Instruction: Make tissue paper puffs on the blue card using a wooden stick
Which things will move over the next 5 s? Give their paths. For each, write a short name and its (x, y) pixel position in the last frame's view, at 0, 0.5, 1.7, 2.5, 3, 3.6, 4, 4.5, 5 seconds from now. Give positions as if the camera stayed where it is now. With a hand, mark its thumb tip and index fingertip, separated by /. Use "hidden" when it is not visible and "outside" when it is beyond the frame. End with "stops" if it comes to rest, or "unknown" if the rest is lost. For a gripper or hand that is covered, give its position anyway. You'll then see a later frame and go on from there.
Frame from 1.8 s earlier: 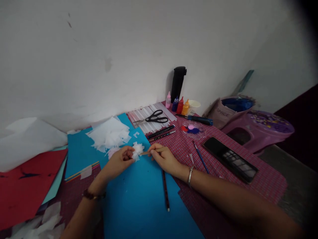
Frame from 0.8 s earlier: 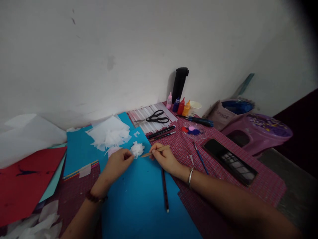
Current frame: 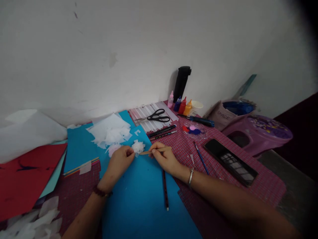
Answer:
wooden craft stick: (152, 151) (150, 151) (152, 150) (159, 147) (155, 149) (147, 158) (153, 154) (160, 150) (161, 146)
left hand: (132, 154)/(132, 156) (133, 155)/(133, 154) (125, 151)/(123, 157) (137, 154)/(133, 157) (137, 154)/(133, 157) (134, 145)/(132, 154) (134, 146)/(129, 155) (70, 159)/(64, 163) (91, 164)/(83, 166)
right hand: (152, 151)/(150, 154) (151, 151)/(147, 155) (151, 150)/(148, 155) (156, 146)/(154, 149) (153, 148)/(150, 152) (148, 162)/(145, 163) (148, 168)/(145, 168) (155, 149)/(155, 153) (159, 144)/(158, 147)

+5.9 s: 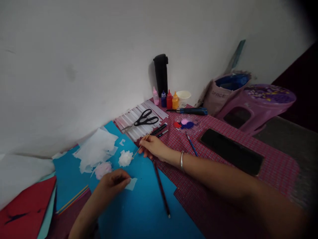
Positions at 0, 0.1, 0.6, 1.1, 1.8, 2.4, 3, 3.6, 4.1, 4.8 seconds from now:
wooden craft stick: (141, 147) (141, 147) (143, 143) (141, 143) (139, 146) (140, 146) (141, 148) (143, 149) (146, 145) (157, 154)
small white tissue square: (131, 184) (132, 181) (134, 182) (129, 176) (130, 166) (130, 159) (120, 152) hidden hidden hidden
left hand: (130, 179)/(127, 185) (131, 177)/(127, 183) (134, 178)/(130, 183) (128, 172)/(123, 177) (129, 163)/(126, 166) (129, 157)/(126, 160) (119, 151)/(118, 148) (115, 153)/(116, 149) (121, 159)/(123, 159) outside
right hand: (140, 143)/(141, 145) (141, 143)/(141, 144) (142, 141)/(142, 143) (141, 141)/(141, 142) (138, 143)/(139, 144) (140, 145)/(139, 147) (140, 148)/(138, 151) (140, 151)/(138, 154) (142, 144)/(142, 146) (165, 172)/(157, 174)

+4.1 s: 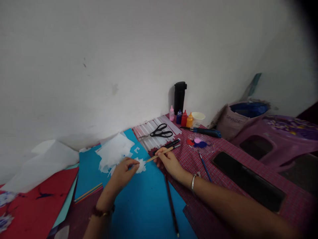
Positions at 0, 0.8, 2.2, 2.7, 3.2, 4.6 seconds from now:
wooden craft stick: (159, 155) (170, 166) hidden hidden hidden (188, 178)
dark pencil: (171, 202) (171, 202) (180, 179) (163, 176) hidden (184, 176)
large blue card sheet: (145, 204) (145, 204) (149, 231) (144, 230) (147, 230) outside
left hand: (138, 163)/(138, 163) outside/(125, 235) outside/(150, 233) outside/(154, 230) outside/(151, 218) outside/(105, 237)
right hand: (158, 153)/(157, 155) (178, 182)/(170, 182) (187, 204)/(179, 195) (162, 190)/(163, 182) (160, 189)/(161, 180) (167, 136)/(157, 129)

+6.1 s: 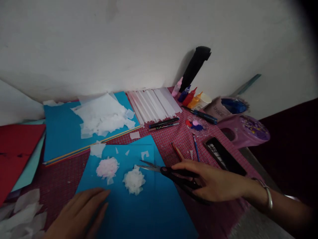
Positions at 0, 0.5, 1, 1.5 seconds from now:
left hand: (104, 211)/(111, 195) (132, 165)/(134, 169) (127, 169)/(129, 171) (129, 168)/(130, 173)
right hand: (194, 193)/(172, 171) (193, 191)/(177, 173) (189, 190)/(174, 175) (183, 183)/(167, 174)

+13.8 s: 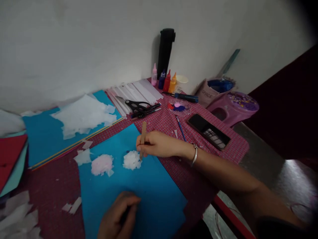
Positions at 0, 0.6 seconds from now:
wooden craft stick: (143, 140) (150, 143)

